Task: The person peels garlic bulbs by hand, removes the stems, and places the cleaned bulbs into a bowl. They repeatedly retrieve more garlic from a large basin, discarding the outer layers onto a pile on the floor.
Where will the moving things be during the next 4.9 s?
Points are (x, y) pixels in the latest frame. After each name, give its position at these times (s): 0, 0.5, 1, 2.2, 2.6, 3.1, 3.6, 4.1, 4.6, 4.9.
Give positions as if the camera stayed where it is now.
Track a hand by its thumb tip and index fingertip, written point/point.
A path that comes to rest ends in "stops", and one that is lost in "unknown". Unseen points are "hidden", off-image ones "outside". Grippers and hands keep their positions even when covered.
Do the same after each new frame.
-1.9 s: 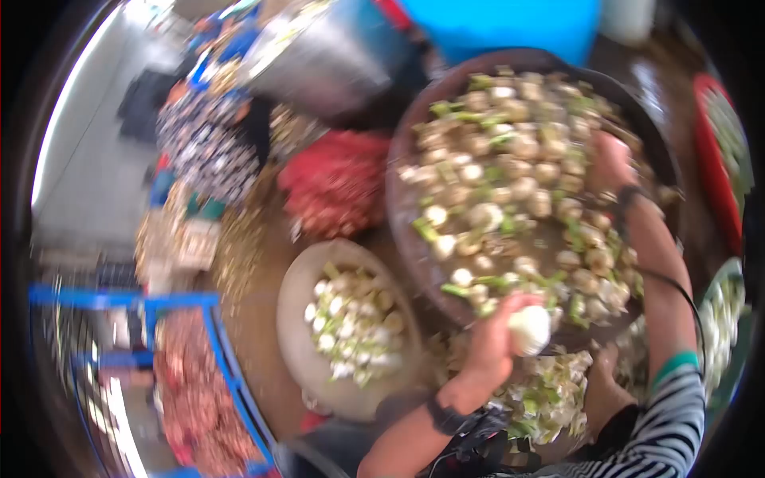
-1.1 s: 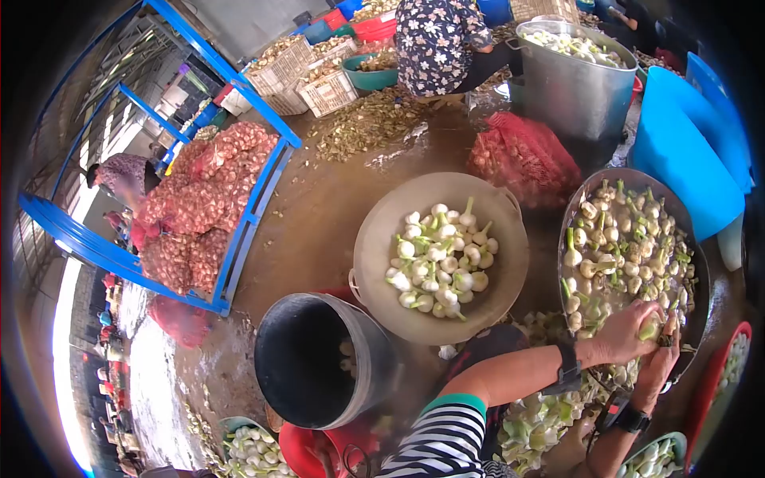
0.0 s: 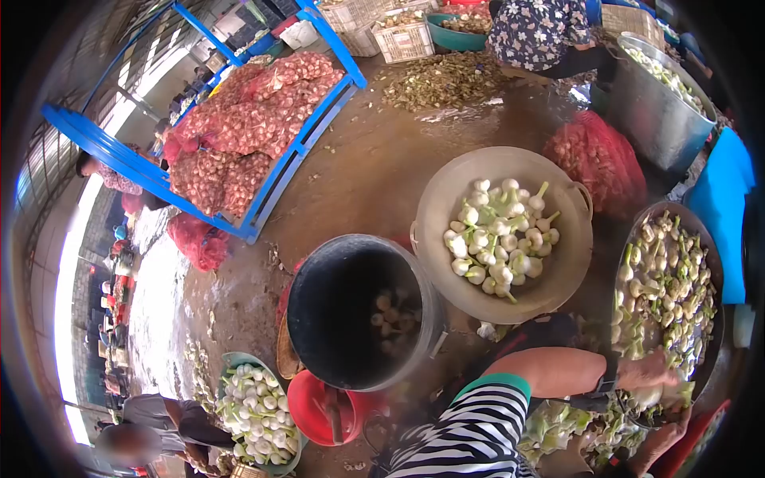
white garlic bulb with green stem: (647, 396) (643, 402) (631, 401) hidden hidden hidden hidden hidden hidden hidden
garlic bulb with green stem: (679, 396) (674, 396) (660, 401) (669, 386) (663, 392) (661, 392) hidden hidden hidden (670, 388)
left hand: (677, 386)/(678, 379) (668, 406)/(681, 388) (639, 417)/(658, 396) (662, 389)/(664, 377) (661, 387)/(665, 372) (660, 382)/(658, 376) (664, 381)/(667, 364) (662, 381)/(662, 369) (663, 389)/(660, 381) (669, 381)/(670, 374)
right hand: (671, 413)/(685, 397) (650, 410)/(653, 403) (656, 421)/(661, 402) (657, 419)/(678, 391) (659, 420)/(678, 396) (662, 413)/(675, 396) (673, 396)/(674, 381) (666, 407)/(671, 392) (661, 415)/(663, 407) (634, 421)/(637, 408)

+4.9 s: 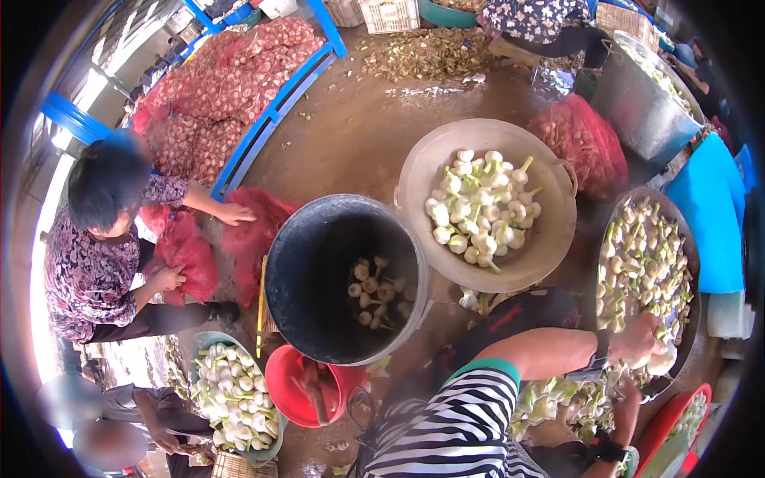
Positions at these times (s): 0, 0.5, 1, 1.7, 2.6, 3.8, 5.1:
white garlic bulb with green stem: hidden hidden hidden (646, 350) (639, 344) (642, 336) (657, 369)
garlic bulb with green stem: (661, 357) hidden hidden (672, 340) (663, 336) (669, 310) (681, 355)
small black-handled knife: hidden hidden hidden (671, 370) (645, 354) (657, 369) (661, 394)
left hand: (660, 350)/(660, 344) (649, 356)/(649, 346) (646, 350)/(646, 342) (670, 330)/(671, 325) (660, 332)/(663, 325) (659, 300)/(674, 313) (684, 343)/(683, 350)
right hand: (622, 392)/(624, 379) (649, 377)/(649, 364) (649, 376)/(654, 371) (682, 377)/(684, 341) (647, 362)/(651, 358) (660, 360)/(657, 353) (665, 397)/(673, 377)

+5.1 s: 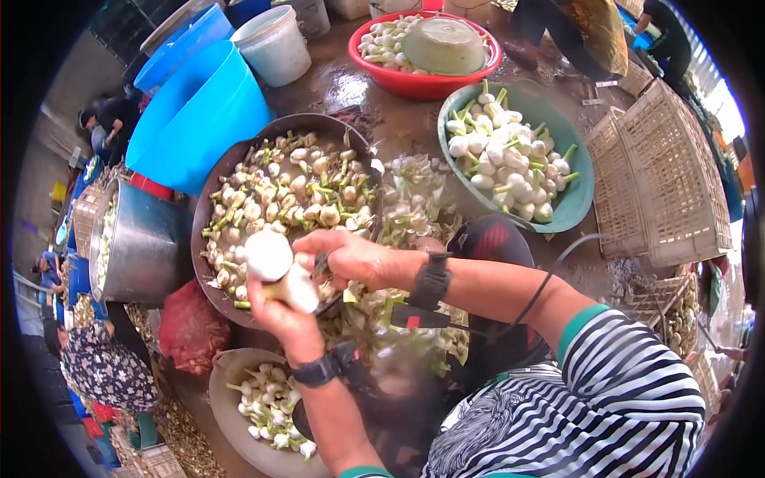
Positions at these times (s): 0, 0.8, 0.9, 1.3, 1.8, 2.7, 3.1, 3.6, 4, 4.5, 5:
garlic bulb with green stem: hidden hidden hidden hidden (276, 215) (277, 282) (297, 269) (296, 292) (296, 291) (259, 303) (282, 289)
small black-handled knife: (319, 264) hidden hidden hidden (280, 186) (300, 253) (328, 266) (368, 277) (321, 291) (402, 318) (310, 266)
left hand: (250, 273)/(263, 251) (317, 264)/(323, 262) (307, 270)/(314, 267) (306, 264)/(311, 257) (289, 255)/(268, 252) (249, 285)/(283, 267) (299, 269)/(306, 263) (258, 277)/(285, 259) (279, 272)/(281, 264) (224, 308)/(241, 270) (253, 299)/(270, 271)
right hand: (316, 263)/(296, 249) (441, 162)/(419, 145) (430, 230)/(396, 235) (303, 196)/(301, 199) (267, 191)/(267, 194) (285, 254)/(274, 248) (327, 261)/(305, 254) (367, 265)/(359, 267) (324, 283)/(306, 277) (400, 317)/(400, 305) (292, 262)/(291, 262)

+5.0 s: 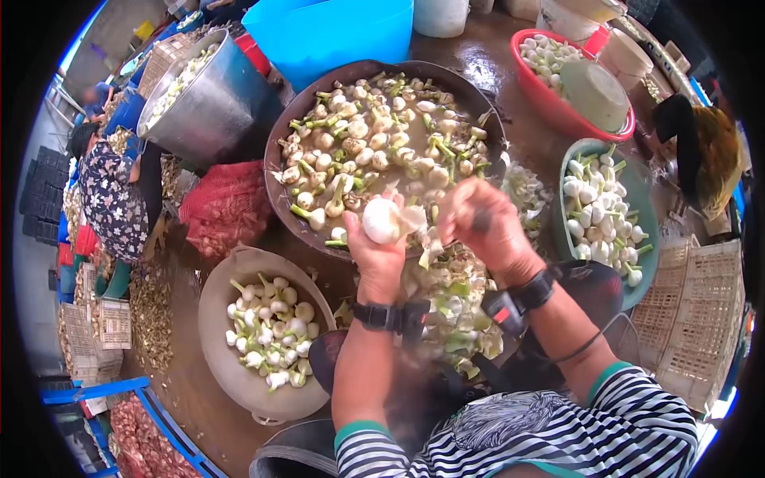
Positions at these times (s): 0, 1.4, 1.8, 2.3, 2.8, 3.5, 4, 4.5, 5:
garlic bulb with green stem: (381, 220) (534, 183) hidden hidden hidden hidden hidden hidden hidden
garlic bulb with green stem: hidden hidden hidden hidden hidden (418, 196) (428, 212) (426, 213) (438, 222)
small black-handled knife: (479, 221) hidden hidden hidden hidden (444, 168) (462, 197) (485, 191) hidden
left hand: (343, 214)/(379, 196) (470, 234)/(470, 237) (479, 284)/(479, 252) (480, 263)/(472, 265) (473, 258)/(468, 254) (450, 202)/(410, 180) (457, 220)/(426, 188) (458, 225)/(420, 188) (459, 236)/(444, 196)
right hand: (464, 206)/(456, 204) (547, 211)/(534, 177) (575, 163)/(568, 152) (445, 145)/(441, 143) (444, 146)/(444, 142) (423, 160)/(423, 159) (446, 185)/(442, 185) (459, 191)/(448, 187) (479, 218)/(471, 207)

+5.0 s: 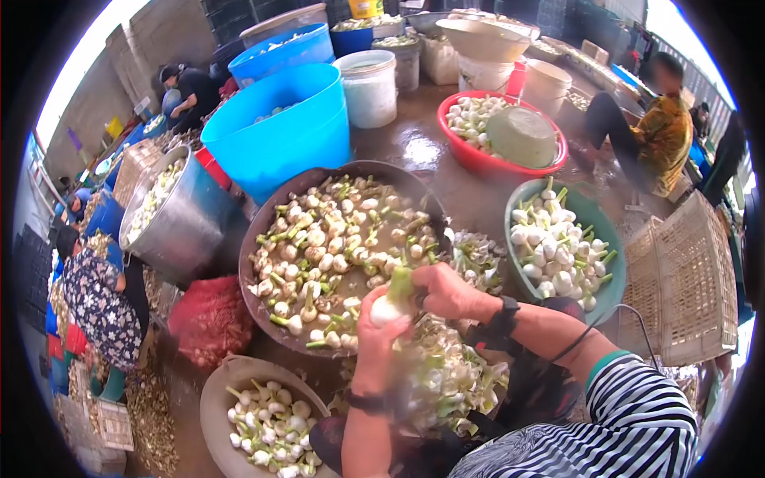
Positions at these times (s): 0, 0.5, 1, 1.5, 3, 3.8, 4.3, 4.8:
garlic bulb with green stem: (387, 311) (395, 303) (391, 318) (383, 328) (358, 322) (377, 317) (386, 309) (395, 317)
small black-handled knife: hidden hidden hidden hidden hidden (453, 309) (412, 330) (426, 308)
left hand: (406, 318)/(389, 288) (394, 306)/(374, 288) (386, 318)/(393, 306) (405, 333)/(376, 302) (335, 307)/(362, 288) (342, 310)/(361, 300) (371, 310)/(373, 296) (369, 308)/(381, 297)
right hand: (420, 299)/(412, 292) (424, 304)/(410, 298) (432, 312)/(425, 312) (456, 295)/(453, 296) (455, 368)/(457, 362) (435, 310)/(434, 307) (416, 326)/(409, 316) (428, 307)/(426, 304)

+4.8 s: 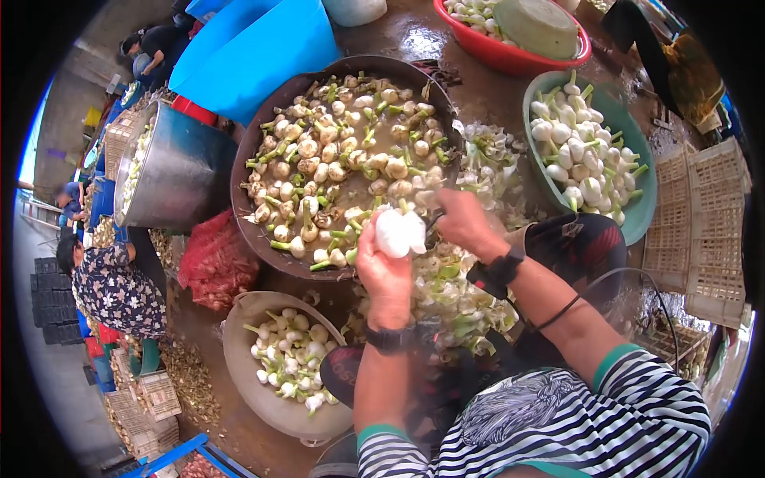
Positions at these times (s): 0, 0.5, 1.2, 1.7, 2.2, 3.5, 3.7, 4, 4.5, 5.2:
garlic bulb with green stem: (397, 232) (413, 237) (393, 232) (386, 232) (501, 166) hidden hidden hidden hidden hidden
small black-handled knife: (435, 217) (422, 204) (425, 238) (435, 238) hidden (397, 120) (398, 119) (400, 118) (403, 117) (398, 134)
left hand: (363, 225)/(378, 209) (374, 225)/(400, 214) (363, 224)/(381, 214) (352, 222)/(375, 214) (455, 226)/(464, 202) (404, 228)/(413, 221) (405, 227)/(413, 221) (405, 224)/(412, 218) (411, 230)/(419, 224) (401, 223)/(407, 214)
right hand: (437, 216)/(435, 212) (412, 196)/(407, 209) (412, 233)/(410, 228) (446, 251)/(441, 246) (506, 186)/(490, 156) (418, 125)/(418, 126) (411, 118)/(407, 116) (417, 121)/(414, 120) (417, 131)/(405, 132) (411, 134)/(403, 137)

